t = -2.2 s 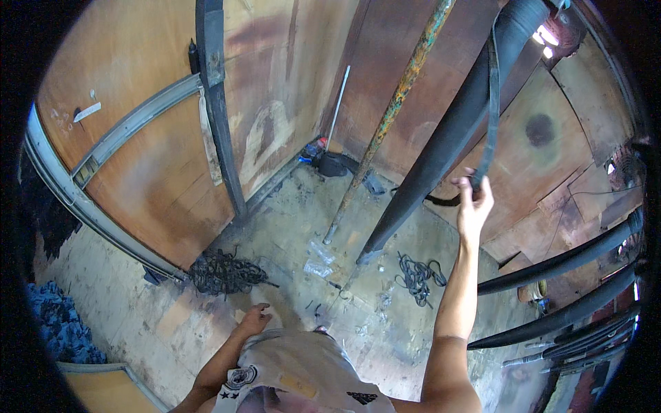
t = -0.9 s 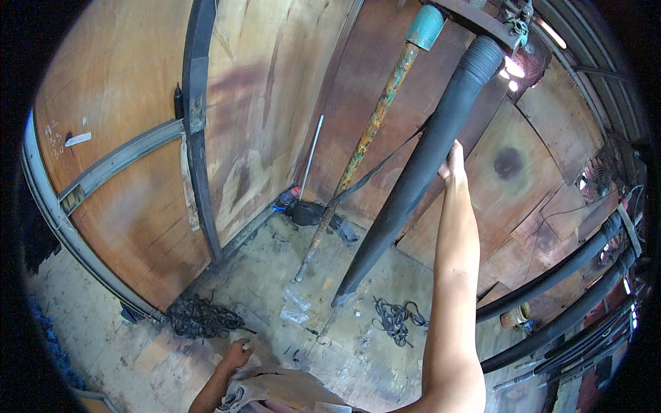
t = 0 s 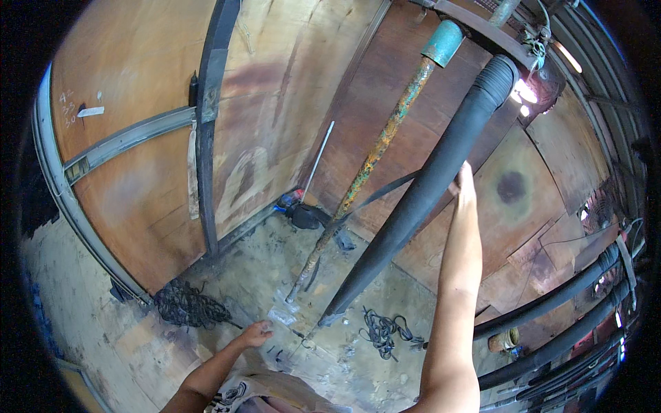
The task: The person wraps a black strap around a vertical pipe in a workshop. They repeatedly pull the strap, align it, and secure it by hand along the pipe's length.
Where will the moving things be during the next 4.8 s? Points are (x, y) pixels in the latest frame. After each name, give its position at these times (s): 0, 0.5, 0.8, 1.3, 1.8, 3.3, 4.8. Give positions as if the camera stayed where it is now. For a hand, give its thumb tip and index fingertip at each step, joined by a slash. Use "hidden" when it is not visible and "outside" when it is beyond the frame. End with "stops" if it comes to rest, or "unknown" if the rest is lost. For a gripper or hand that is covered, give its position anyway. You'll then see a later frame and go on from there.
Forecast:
long black rubber strap: (398, 183) (476, 181) (409, 239) (409, 226) (387, 221) (417, 212) (396, 174)
left hand: (273, 334)/(270, 325) (278, 334)/(277, 325) (266, 336)/(266, 326) (247, 336)/(245, 324) (348, 278)/(345, 281) (342, 288)/(341, 258) (363, 243)/(361, 220)
right hand: (452, 150)/(443, 150) (481, 194)/(473, 187) (388, 258)/(387, 252) (396, 248)/(396, 235) (382, 236)/(390, 242) (414, 212)/(411, 198) (466, 134)/(451, 127)

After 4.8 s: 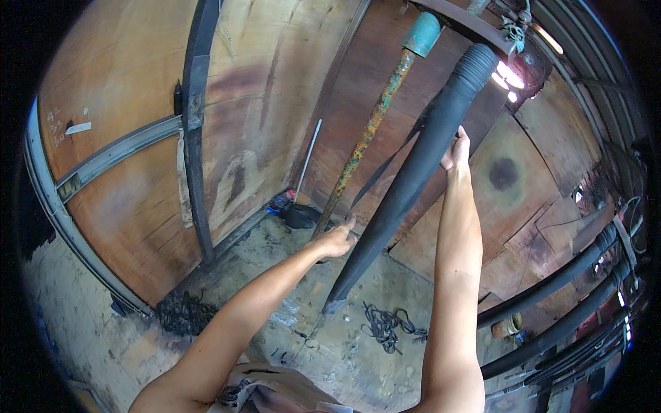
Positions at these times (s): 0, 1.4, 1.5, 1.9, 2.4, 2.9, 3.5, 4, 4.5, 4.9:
long black rubber strap: (384, 167) (413, 200) (406, 210) (366, 212) (354, 181) (366, 205) (358, 230) (501, 160) (401, 208) (344, 203)
left hand: (356, 238)/(353, 216) (369, 264)/(360, 231) (377, 263)/(373, 234) (346, 265)/(346, 270) (326, 226)/(323, 243) (349, 234)/(342, 245) (352, 242)/(342, 243) (379, 193)/(377, 176) (393, 262)/(390, 266) (335, 235)/(334, 248)
right hand: (452, 122)/(437, 116) (425, 143)/(426, 159) (415, 150)/(419, 167) (393, 138)/(398, 144) (445, 127)/(443, 135) (453, 120)/(434, 116) (447, 122)/(436, 120) (503, 172)/(498, 175) (432, 117)/(428, 124) (381, 132)/(389, 129)

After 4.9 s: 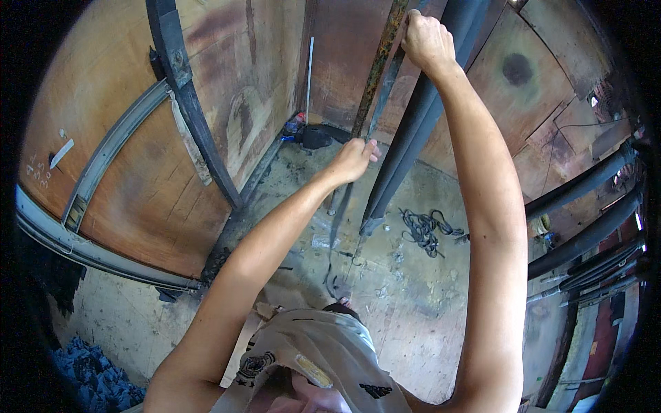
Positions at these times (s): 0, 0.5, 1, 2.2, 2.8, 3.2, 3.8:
long black rubber strap: (380, 103) (391, 92) (421, 35) (470, 80) (456, 82) (387, 88) (366, 158)
left hand: (375, 140)/(376, 154) (384, 122)/(379, 137) (427, 65)/(418, 58) (439, 41)/(435, 42) (457, 111)/(446, 108) (383, 106)/(384, 130) (432, 36)/(429, 41)
right hand: (405, 25)/(413, 21) (454, 15)/(456, 17) (480, 0)/outside (488, 22)/(481, 37) outside (459, 14)/(450, 10) (482, 5)/outside

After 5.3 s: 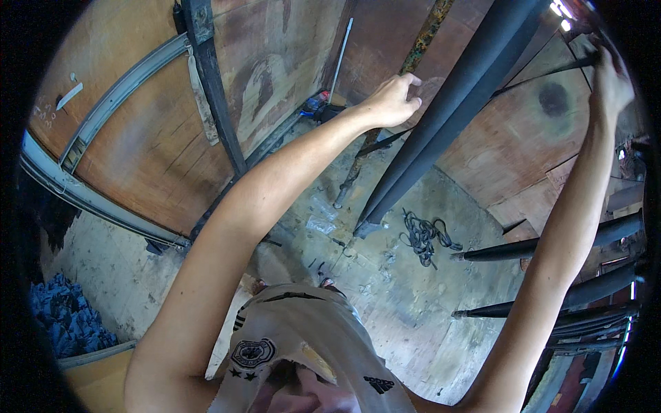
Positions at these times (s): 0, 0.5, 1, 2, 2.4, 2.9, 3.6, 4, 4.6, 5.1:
long black rubber strap: (553, 71) (540, 72) (486, 140) (365, 26) (436, 79) (503, 84) (508, 131) (513, 140) (457, 124) (422, 100)
left hand: (418, 100)/(416, 81) (396, 135)/(410, 121) (362, 159)/(364, 152) (356, 79)/(372, 85) (407, 107)/(410, 104) (404, 118)/(398, 104) (455, 105)/(460, 90) (482, 158)/(476, 167) (420, 152)/(419, 173) (390, 131)/(390, 140)

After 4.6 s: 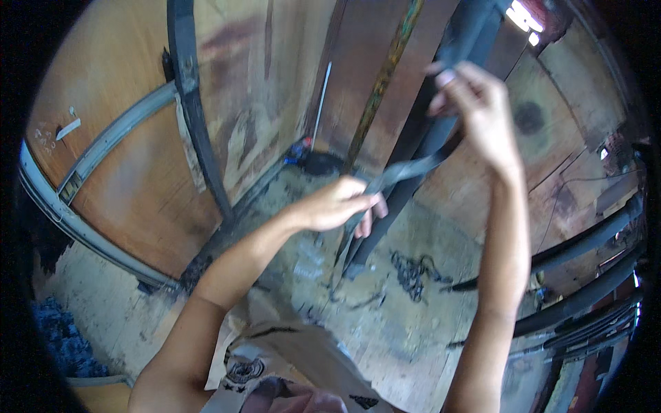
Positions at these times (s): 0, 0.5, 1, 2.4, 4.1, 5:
long black rubber strap: (408, 168) (390, 144) (470, 103) (351, 226) (373, 185) (381, 137)
left hand: (378, 198)/(380, 217) (361, 177)/(362, 185) (357, 197)/(354, 194) (375, 170)/(376, 168) outside (359, 136)/(367, 148)
right hand: (446, 77)/(435, 78) (498, 62)/(501, 50) (488, 86)/(484, 90) (463, 90)/(445, 90) (396, 222)/(394, 225) (425, 125)/(427, 137)

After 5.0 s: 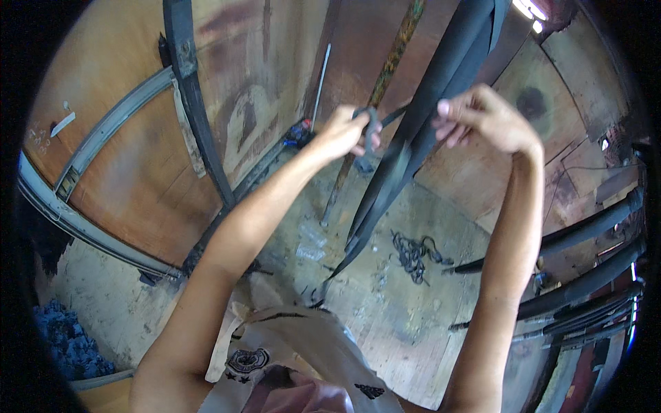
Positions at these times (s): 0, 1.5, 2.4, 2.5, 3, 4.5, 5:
long black rubber strap: (390, 117) (433, 154) (336, 221) (325, 229) (365, 150) (347, 214) (482, 167)
left hand: (369, 115)/(376, 127) (435, 196)/(425, 215) (365, 164)/(367, 187) (357, 181)/(356, 192) (354, 168)/(348, 169) (369, 173)/(368, 166) (443, 172)/(442, 144)
right hand: (440, 105)/(440, 117) (485, 12)/(479, 27) (326, 279)/(323, 273) (320, 286)/(323, 286) (372, 250)/(366, 248) (477, 74)/(462, 74) (579, 51)/(560, 51)

